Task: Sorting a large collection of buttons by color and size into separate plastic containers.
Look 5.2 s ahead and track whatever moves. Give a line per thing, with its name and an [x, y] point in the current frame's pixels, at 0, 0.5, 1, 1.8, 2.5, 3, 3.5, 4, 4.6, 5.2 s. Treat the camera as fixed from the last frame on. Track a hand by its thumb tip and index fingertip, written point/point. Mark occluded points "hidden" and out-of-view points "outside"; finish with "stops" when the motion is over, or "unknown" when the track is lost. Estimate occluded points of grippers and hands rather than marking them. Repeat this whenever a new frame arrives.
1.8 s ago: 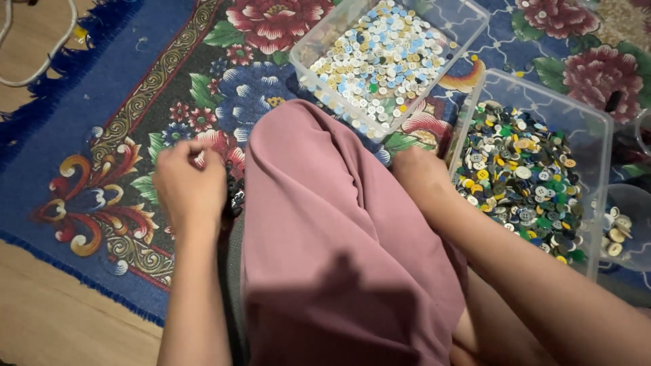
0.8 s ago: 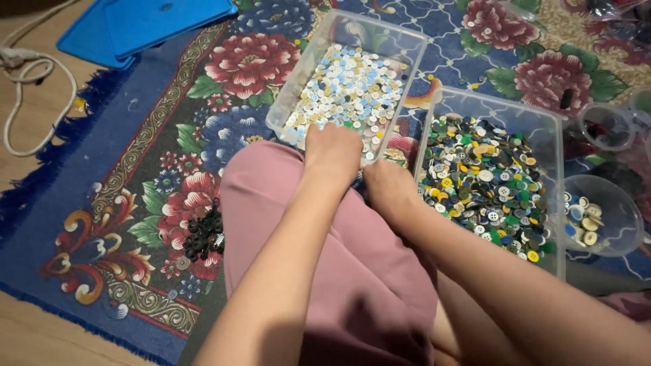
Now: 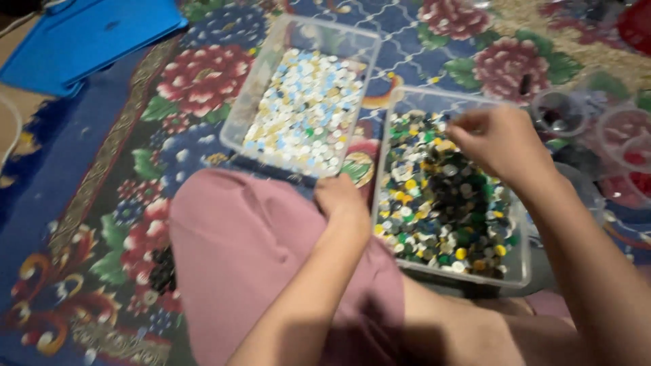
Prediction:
left hand: [345, 194]/[340, 190] [352, 180]/[346, 192] [460, 157]/[452, 161] [456, 172]/[448, 177] [453, 170]/[448, 175] [453, 171]/[448, 175] [453, 187]/[448, 182] [433, 185]/[442, 162] [436, 190]/[445, 177] [436, 191]/[445, 175]
right hand: [454, 133]/[457, 125] [443, 65]/[449, 54] [394, 68]/[406, 56] [411, 77]/[410, 74] [416, 65]/[414, 40] [430, 86]/[419, 85] [457, 74]/[457, 72] [488, 208]/[483, 192] [473, 165]/[474, 156] [554, 187]/[555, 188]

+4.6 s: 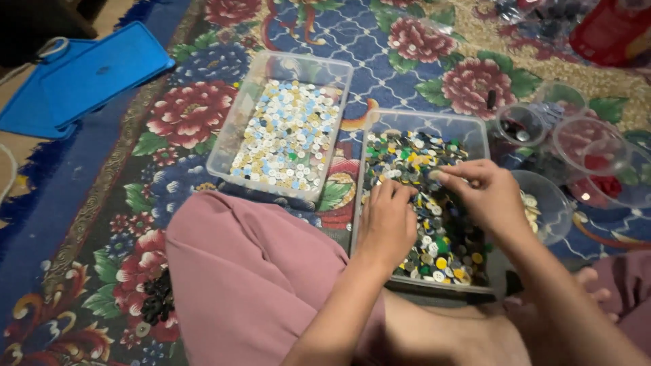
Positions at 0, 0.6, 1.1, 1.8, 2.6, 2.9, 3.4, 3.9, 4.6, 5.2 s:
left hand: [405, 207]/[412, 195] [405, 208]/[412, 193] [406, 223]/[393, 172] [398, 220]/[399, 176] [425, 191]/[418, 177] [380, 184]/[373, 181] [100, 284]/[100, 273] [117, 253]/[118, 230] [403, 233]/[382, 222] [381, 227]/[389, 198]
right hand: [439, 181]/[439, 173] [514, 198]/[516, 198] [408, 224]/[403, 207] [415, 222]/[403, 205] [432, 185]/[426, 190] [402, 179]/[392, 178] [394, 182]/[384, 178] [434, 197]/[429, 189] [435, 219]/[442, 226] [481, 159]/[464, 151]

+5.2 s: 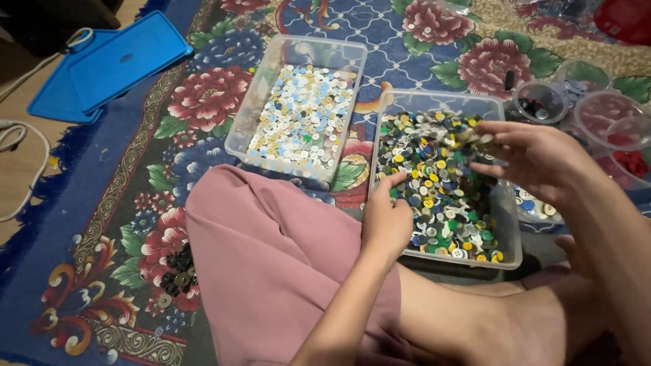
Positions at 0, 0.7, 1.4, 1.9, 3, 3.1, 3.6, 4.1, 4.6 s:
left hand: [396, 206]/[404, 178] [407, 199]/[417, 182] [431, 192]/[431, 182] [416, 184]/[411, 187] [409, 187]/[412, 177] [410, 186]/[412, 175] [394, 178]/[404, 178] [396, 175]/[407, 184] [393, 176]/[412, 177]
right hand: [499, 137]/[481, 130] [447, 195]/[451, 193] [446, 181]/[439, 185] [436, 161]/[438, 149] [451, 160]/[458, 158] [453, 158]/[457, 157] [416, 144]/[415, 138] [410, 147]/[412, 144] [410, 147]/[408, 143]

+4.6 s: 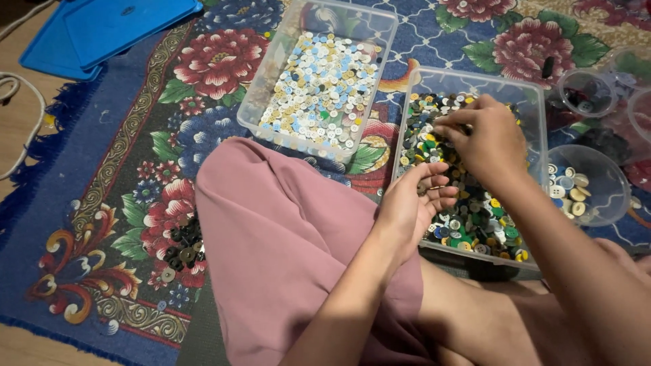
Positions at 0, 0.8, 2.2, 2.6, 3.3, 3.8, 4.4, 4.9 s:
small bunch of dark brown buttons: [423, 188] [429, 205] hidden hidden hidden hidden [190, 255] [190, 255]
left hand: [422, 164]/[443, 167] [430, 172]/[451, 171] [375, 158]/[398, 160] [199, 149]/[214, 147] [191, 232]/[205, 210] [179, 221]/[186, 206] [306, 170]/[325, 145] [464, 187]/[460, 179]
right hand: [443, 133]/[442, 130] [489, 188]/[512, 167] [578, 163]/[586, 158] [545, 190]/[538, 183] [486, 224]/[478, 209] [486, 218]/[480, 207] [517, 172]/[505, 177] [520, 170]/[506, 175]

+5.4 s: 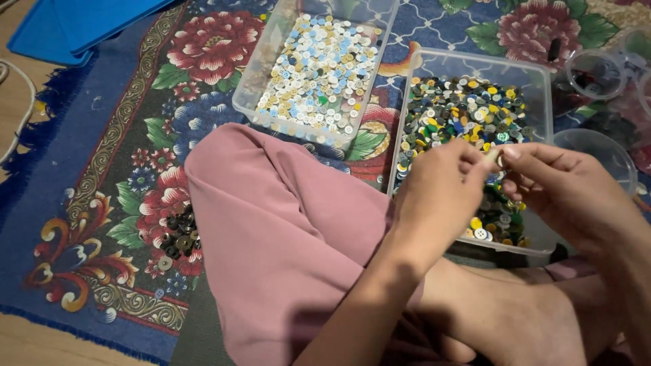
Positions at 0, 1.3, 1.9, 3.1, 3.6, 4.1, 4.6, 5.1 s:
left hand: [479, 165]/[477, 169] [413, 173]/[419, 173] [437, 179]/[441, 173] [440, 148]/[438, 114] [451, 153]/[453, 132] [456, 148]/[452, 133] [476, 132]/[452, 134] [480, 143]/[474, 129]
right hand: [515, 153]/[495, 159] [473, 213]/[467, 191] [533, 192]/[517, 180] [553, 160]/[542, 133] [505, 142]/[504, 119] [490, 124]/[492, 114] [514, 151]/[515, 151] [603, 141]/[609, 167]

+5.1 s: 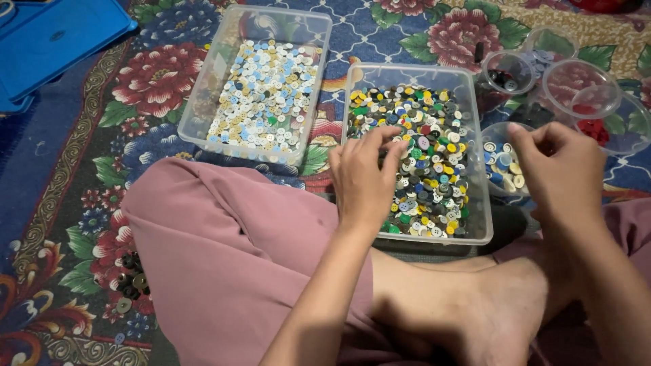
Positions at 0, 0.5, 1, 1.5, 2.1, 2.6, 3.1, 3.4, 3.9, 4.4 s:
left hand: [406, 145]/[400, 133] [426, 165]/[433, 139] [369, 151]/[370, 131] [408, 148]/[403, 115] [384, 159]/[389, 148] [387, 164]/[386, 151] [367, 154]/[376, 140] [382, 174]/[399, 171] [377, 163]/[383, 154] [387, 200]/[375, 199]
right hand: [513, 133]/[522, 156] [500, 151]/[506, 162] [443, 131]/[445, 124] [505, 138]/[524, 145] [493, 147]/[491, 137] [487, 145]/[484, 134] [455, 171]/[445, 147] [427, 191]/[407, 185] [455, 180]/[444, 166] [440, 227]/[445, 223]

